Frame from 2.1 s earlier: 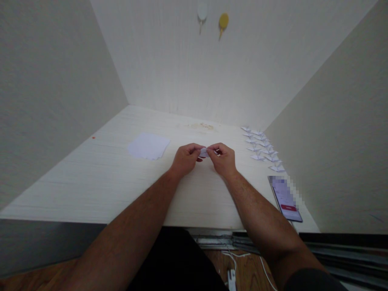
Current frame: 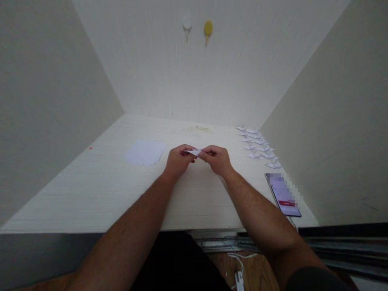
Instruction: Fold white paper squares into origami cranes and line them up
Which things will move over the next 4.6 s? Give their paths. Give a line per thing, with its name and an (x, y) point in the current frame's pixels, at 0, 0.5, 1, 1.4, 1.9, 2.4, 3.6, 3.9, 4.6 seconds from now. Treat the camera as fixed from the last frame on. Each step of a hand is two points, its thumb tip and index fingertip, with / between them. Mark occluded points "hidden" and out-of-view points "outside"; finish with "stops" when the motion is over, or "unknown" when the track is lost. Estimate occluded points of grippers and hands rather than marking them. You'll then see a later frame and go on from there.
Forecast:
left hand: (198, 155)/(197, 152) (196, 153)/(196, 152) (196, 153)/(196, 151) (198, 154)/(197, 152) (198, 154)/(197, 152) (195, 153)/(196, 152) (193, 150)/(194, 153) (192, 149)/(193, 152) (198, 152)/(194, 156)

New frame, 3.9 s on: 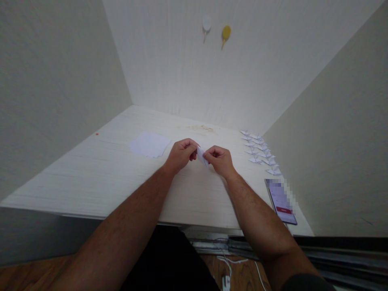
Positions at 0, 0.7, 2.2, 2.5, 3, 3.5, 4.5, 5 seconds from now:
left hand: (198, 146)/(198, 149) (203, 150)/(199, 153) (205, 160)/(199, 162) (203, 161)/(199, 163) (204, 159)/(199, 161) (203, 155)/(200, 157) stops
right hand: (204, 154)/(206, 157) (201, 155)/(205, 156) (204, 155)/(210, 158) (211, 146)/(211, 157) (208, 154)/(209, 152) (210, 150)/(212, 150) (211, 148)/(212, 151) (212, 145)/(209, 149)

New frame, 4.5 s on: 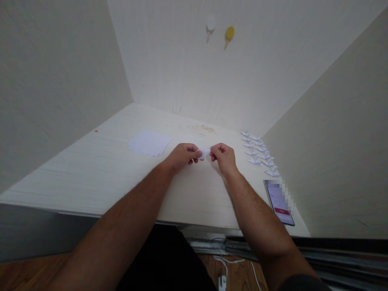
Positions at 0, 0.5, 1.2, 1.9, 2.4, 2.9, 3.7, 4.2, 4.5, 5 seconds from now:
right hand: (211, 148)/(212, 151) (213, 145)/(209, 149) (212, 147)/(215, 154) (211, 146)/(213, 154) (216, 144)/(218, 152) (207, 149)/(210, 157) (214, 145)/(213, 153) (220, 145)/(221, 149) (208, 150)/(209, 153) (207, 156)/(209, 156)

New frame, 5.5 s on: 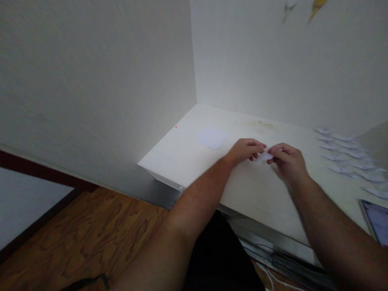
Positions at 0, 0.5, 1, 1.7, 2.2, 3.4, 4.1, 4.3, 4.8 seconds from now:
partly folded white paper crane: (265, 156) (265, 149) (263, 148) (262, 150) (265, 147) (264, 144) (265, 146) (263, 147) (263, 149)
left hand: (264, 148)/(266, 150) (262, 150)/(261, 148) (261, 150)/(260, 147) (261, 150)/(262, 146) (261, 148)/(262, 145) (264, 146)/(259, 141) (264, 148)/(259, 149) stops
right hand: (269, 151)/(271, 151) (262, 150)/(270, 155) (264, 150)/(271, 147) (264, 150)/(267, 148) (266, 149)/(267, 147) (267, 145)/(267, 149) (262, 149)/(264, 151) (261, 150)/(262, 152) (263, 148)/(266, 153)

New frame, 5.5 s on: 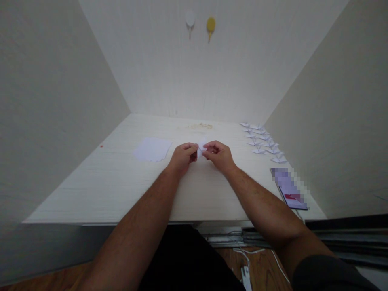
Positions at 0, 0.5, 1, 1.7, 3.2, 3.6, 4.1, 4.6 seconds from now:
left hand: (201, 147)/(198, 150) (204, 147)/(200, 150) (202, 146)/(197, 149) (202, 147)/(197, 150) (207, 155)/(205, 149) (206, 154)/(205, 149) (204, 155)/(204, 149) (210, 156)/(208, 143)
right hand: (202, 152)/(205, 148) (206, 147)/(210, 149) (205, 151)/(204, 148) (206, 152)/(204, 150) (205, 152)/(207, 152) (207, 152)/(209, 152) (211, 146)/(213, 147) (206, 149)/(204, 147)

